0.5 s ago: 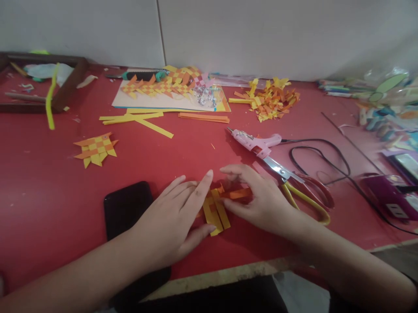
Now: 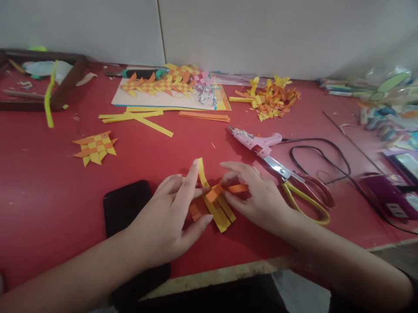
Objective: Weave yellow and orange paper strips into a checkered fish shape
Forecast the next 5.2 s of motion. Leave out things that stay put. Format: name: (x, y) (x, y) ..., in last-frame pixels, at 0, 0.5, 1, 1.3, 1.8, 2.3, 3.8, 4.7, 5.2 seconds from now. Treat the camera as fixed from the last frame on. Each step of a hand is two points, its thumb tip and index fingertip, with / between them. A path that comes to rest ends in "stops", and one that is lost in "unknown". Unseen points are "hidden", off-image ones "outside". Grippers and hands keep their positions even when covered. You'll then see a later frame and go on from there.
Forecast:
yellow and orange paper weave with long strip ends: (214, 199) (213, 200) (220, 201) (221, 199) (218, 200) (217, 202) (217, 201) (223, 198) (220, 197)
left hand: (208, 214)/(203, 159) (210, 217)/(213, 191) (219, 242)/(210, 208) (221, 242)/(209, 211) (218, 235)/(211, 208) (196, 210)/(207, 206) (206, 214)/(204, 211) (191, 205)/(208, 200) (195, 207)/(209, 205)
right hand: (226, 187)/(219, 168) (225, 184)/(222, 169) (224, 190)/(214, 172) (225, 187)/(217, 173) (219, 196)/(210, 196) (226, 197)/(212, 199) (222, 198)/(214, 207) (211, 209)/(207, 191) (214, 192)/(208, 188)

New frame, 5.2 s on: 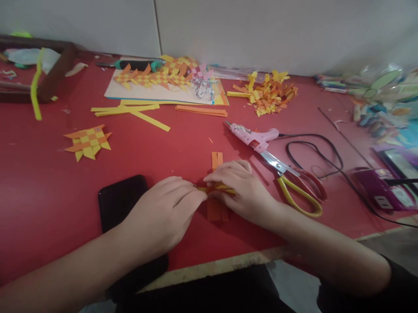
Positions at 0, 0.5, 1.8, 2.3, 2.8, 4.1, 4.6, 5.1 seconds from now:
yellow and orange paper weave with long strip ends: (217, 191) (218, 190) (212, 184) (212, 176) (207, 173) stops
pink hot glue gun: (253, 138) (253, 138) hidden hidden (262, 166) (245, 175) (243, 175) (240, 175)
left hand: (192, 201)/(206, 199) (196, 206)/(205, 197) (212, 228)/(208, 192) (207, 223)/(204, 192) (206, 241)/(204, 189) stops
right hand: (211, 187)/(205, 182) (217, 178)/(214, 177) unknown

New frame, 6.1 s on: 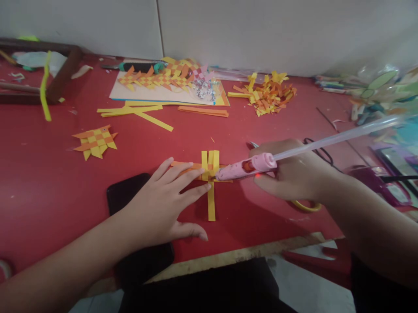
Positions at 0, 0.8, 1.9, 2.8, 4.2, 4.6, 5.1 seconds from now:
yellow and orange paper weave with long strip ends: (210, 172) (210, 172) (209, 172) (203, 183) (204, 191) stops
pink hot glue gun: (246, 167) (251, 166) (261, 136) (256, 139) stops
left hand: (208, 238)/(209, 186) (208, 237)/(208, 185) (206, 237)/(209, 186) (189, 190)/(194, 180) (200, 200)/(198, 203) (199, 200)/(199, 202) (200, 201)/(206, 201)
right hand: (264, 170)/(274, 174) (270, 169)/(270, 174) (278, 139)/(273, 141) (217, 213)/(206, 207) (218, 200)/(217, 198) (217, 191)/(214, 193) (218, 186)/(216, 189)

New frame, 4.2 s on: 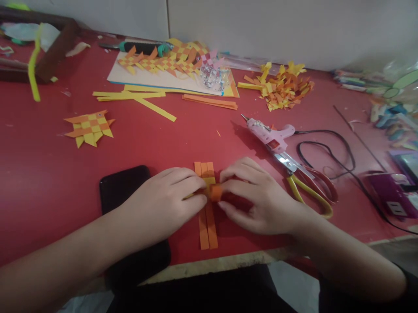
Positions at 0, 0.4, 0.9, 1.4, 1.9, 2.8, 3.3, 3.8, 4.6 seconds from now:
left hand: (202, 199)/(200, 202) (201, 198)/(201, 200) (202, 199)/(208, 199) (203, 201)/(207, 200) (204, 199)/(211, 197) (204, 201)/(214, 197) (206, 201)/(214, 196) (204, 203)/(214, 199) (199, 197)/(219, 189)
right hand: (222, 200)/(221, 198) (221, 190)/(218, 192) (222, 184)/(220, 188) (218, 183)/(219, 184) (217, 173)/(214, 175) (213, 168)/(212, 169) (212, 168)/(212, 168) (211, 169)/(220, 169) (228, 183)/(229, 175)

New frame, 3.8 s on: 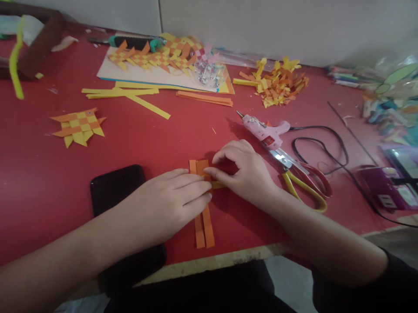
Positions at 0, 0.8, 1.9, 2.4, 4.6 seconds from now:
yellow and orange paper weave with long strip ends: (203, 183) (203, 180) (209, 182) (211, 185) (212, 187)
left hand: (199, 201)/(210, 197) (194, 196)/(215, 187) (211, 213)/(204, 191) (209, 217)/(206, 191) (204, 209)/(201, 187)
right hand: (206, 167)/(216, 166) (223, 180)/(225, 173) (219, 182)/(211, 175) (214, 181)/(212, 173) unknown

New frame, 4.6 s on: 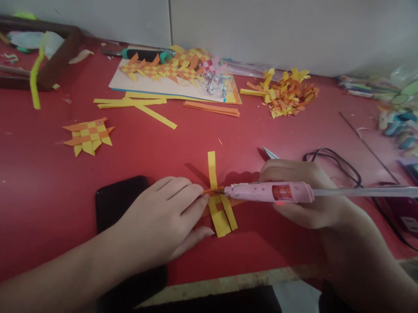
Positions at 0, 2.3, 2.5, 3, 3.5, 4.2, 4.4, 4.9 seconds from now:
left hand: (209, 226)/(206, 201) (209, 226)/(206, 200) (212, 229)/(212, 201) (213, 235)/(207, 209) (213, 236)/(209, 206) (214, 236)/(212, 201) (216, 237)/(213, 200) (214, 253)/(218, 197)

